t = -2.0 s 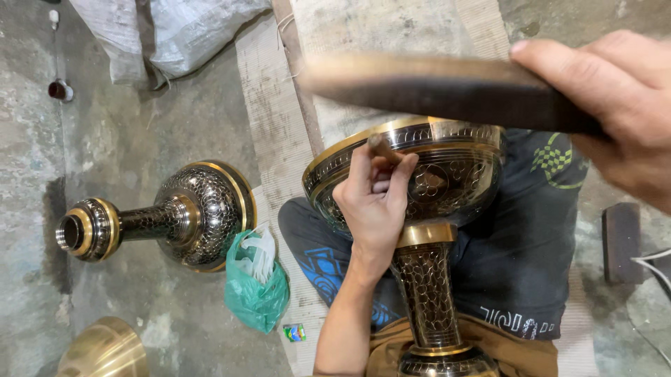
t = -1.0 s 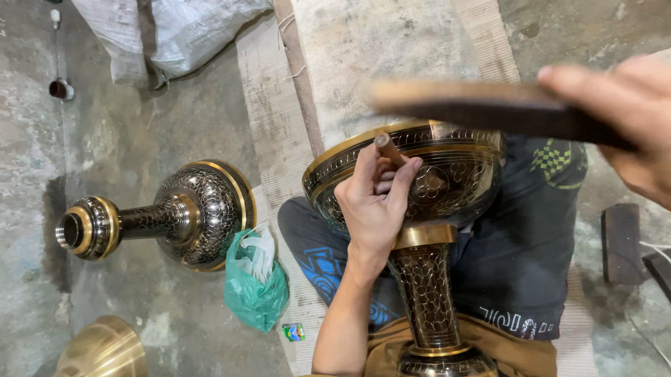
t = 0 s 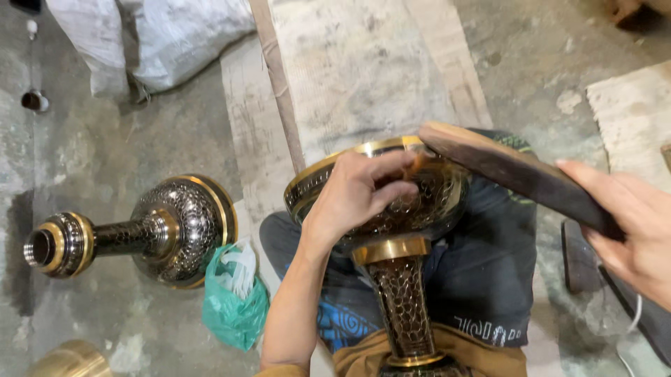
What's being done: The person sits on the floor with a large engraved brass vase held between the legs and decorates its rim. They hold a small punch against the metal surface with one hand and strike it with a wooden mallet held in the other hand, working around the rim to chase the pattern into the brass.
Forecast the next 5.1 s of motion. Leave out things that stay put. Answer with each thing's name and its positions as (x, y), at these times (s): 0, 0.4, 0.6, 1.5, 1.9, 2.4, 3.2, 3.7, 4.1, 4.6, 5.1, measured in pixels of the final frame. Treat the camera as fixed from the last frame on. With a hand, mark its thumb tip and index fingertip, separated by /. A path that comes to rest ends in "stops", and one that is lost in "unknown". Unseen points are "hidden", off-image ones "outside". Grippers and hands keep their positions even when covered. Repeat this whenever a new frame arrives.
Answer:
flat dark wooden mallet: (521, 176) (528, 195) (532, 198) (538, 146) (475, 139) (425, 179) (446, 168) (460, 155) (514, 155) (536, 211) (511, 248)
small orange-handled punch: (415, 163) (428, 172) (429, 180) (395, 159) (369, 177) (363, 185) (355, 196) (375, 185) (403, 177) (432, 193) (443, 219)
left hand: (413, 190)/(414, 163) (420, 195)/(430, 169) (421, 197)/(436, 173) (400, 180)/(392, 147) (388, 183)/(374, 170) (379, 200)/(349, 184) (383, 193)/(367, 189) (389, 186)/(379, 187) (409, 194)/(407, 167) (421, 210)/(432, 184) (422, 230)/(449, 212)
right hand: (587, 227)/(562, 163) (578, 243)/(567, 187) (572, 243)/(577, 190) (576, 190)/(565, 135) (570, 161)/(526, 116) (504, 182)/(451, 137) (529, 163)/(473, 126) (561, 150)/(503, 114) (592, 208)/(564, 145) (569, 258)/(581, 210) (531, 278)/(550, 250)

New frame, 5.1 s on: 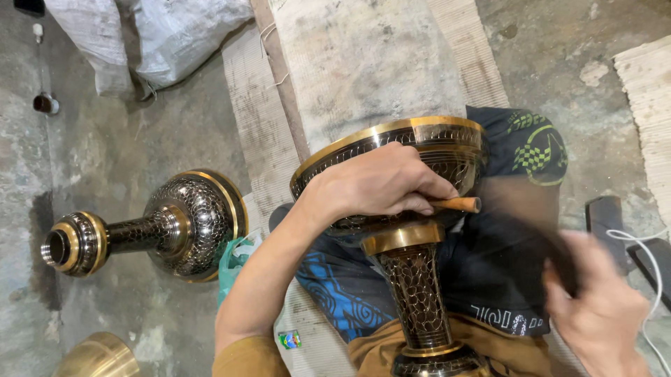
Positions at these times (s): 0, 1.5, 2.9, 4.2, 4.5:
flat dark wooden mallet: (529, 232) (532, 246) (498, 183) (534, 246) (573, 264)
small orange-handled punch: (455, 204) (455, 204) (376, 192) (446, 201) (447, 210)
left hand: (433, 217)/(461, 197) (433, 217)/(466, 193) (399, 192)/(383, 186) (427, 215)/(449, 190) (427, 218)/(454, 200)
right hand: (552, 263)/(573, 233) (527, 280)/(560, 265) (588, 226)/(580, 171) (566, 291)/(577, 278) (556, 290)/(574, 281)

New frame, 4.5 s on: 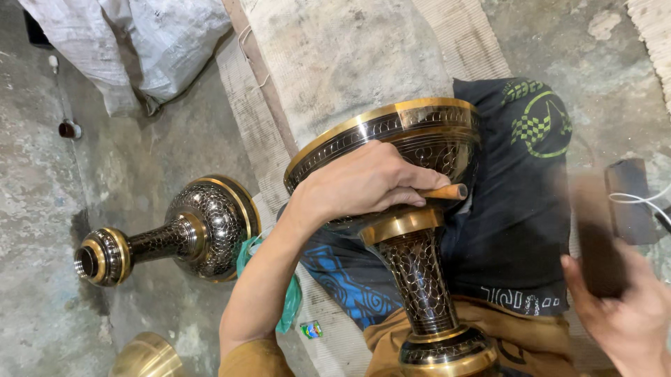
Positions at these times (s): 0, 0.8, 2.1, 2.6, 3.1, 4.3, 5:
flat dark wooden mallet: (596, 236) (525, 228) (522, 183) (488, 182) (536, 163) (539, 227) (530, 217)
small orange-handled punch: (445, 193) (453, 181) (371, 180) (370, 199) (415, 170) (447, 181) (455, 182)
left hand: (424, 203)/(451, 181) (433, 198)/(453, 176) (391, 180)/(377, 171) (392, 186)/(378, 181) (417, 187)/(413, 164) (432, 196)/(458, 176) (432, 194)/(462, 169)
right hand: (578, 265)/(597, 253) (534, 278)/(554, 248) (597, 228)/(579, 179) (602, 188)/(578, 144) (615, 218)/(600, 174) (538, 268)/(565, 240) (540, 264)/(564, 242)

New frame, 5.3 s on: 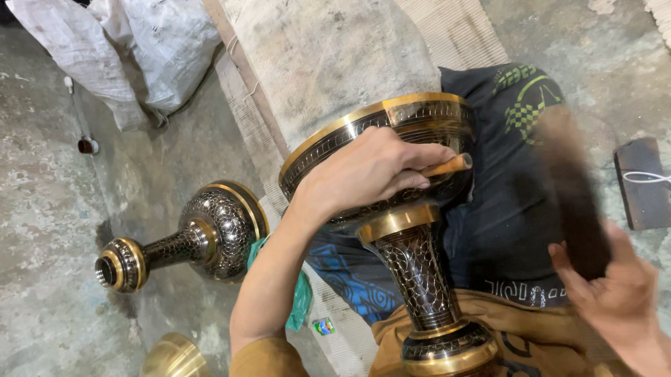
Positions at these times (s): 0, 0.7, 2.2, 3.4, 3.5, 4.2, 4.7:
flat dark wooden mallet: (574, 194) (536, 177) (529, 174) (565, 187) (548, 186) (534, 147) (500, 160)
small orange-handled punch: (448, 165) (408, 163) (417, 162) (453, 156) (452, 156) (408, 145) (372, 173)
left hand: (430, 186)/(453, 153) (410, 182)/(406, 155) (424, 179)/(418, 163) (432, 180)/(468, 141) (430, 179)/(463, 142) (411, 170)/(406, 134) (394, 171)/(376, 165)
right hand: (556, 246)/(580, 216) (615, 219)/(597, 174) (620, 227)/(601, 172) (549, 242)/(575, 208) (561, 237)/(586, 203) (609, 198)/(605, 143) (626, 177)/(592, 130)

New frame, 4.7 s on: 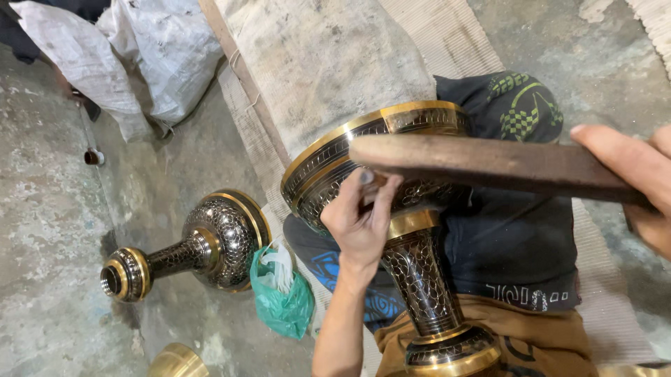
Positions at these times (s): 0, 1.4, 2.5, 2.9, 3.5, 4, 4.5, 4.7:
flat dark wooden mallet: (498, 165) (513, 153) (565, 134) (529, 115) (458, 130) (505, 129) (518, 198) (529, 193)
small orange-handled punch: (372, 180) (415, 153) (440, 140) (410, 134) (382, 161) (379, 134) (452, 147) (457, 155)
left hand: (393, 178)/(376, 172) (421, 173)/(412, 144) (429, 165)/(448, 124) (415, 157)/(410, 115) (398, 162)/(382, 156) (396, 147)/(378, 112) (438, 175)/(475, 135) (435, 177)/(466, 147)
right hand: (623, 181)/(587, 135) (604, 206)/(582, 148) (581, 196)/(604, 150) (602, 183)/(575, 125) (559, 154)/(523, 91) (563, 184)/(555, 132) (532, 253)/(552, 222) (537, 248)/(554, 218)

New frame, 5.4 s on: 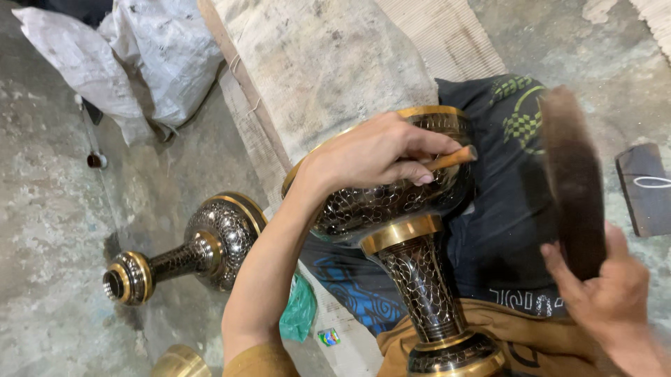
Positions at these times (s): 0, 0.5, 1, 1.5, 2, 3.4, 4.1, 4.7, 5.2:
flat dark wooden mallet: (575, 183) (510, 205) (572, 154) (535, 130) (530, 123) (567, 132) (500, 102) (440, 84) (483, 82)
small orange-handled punch: (452, 159) (443, 134) (449, 140) (407, 132) (398, 127) (426, 125) (379, 128) (363, 141) (388, 127)
left hand: (436, 183)/(468, 145) (431, 167)/(446, 130) (432, 164)/(462, 127) (413, 154)/(409, 112) (403, 150)/(396, 112) (422, 149)/(435, 109) (392, 147)/(373, 121) (384, 152)/(356, 142) (396, 153)/(386, 122)
right hand: (547, 245)/(579, 223) (540, 262)/(550, 219) (570, 225)/(597, 185) (608, 179)/(591, 133) (604, 174)/(585, 119) (565, 210)/(585, 174) (603, 138)/(554, 84) (557, 108)/(509, 47) (578, 140)/(545, 84)

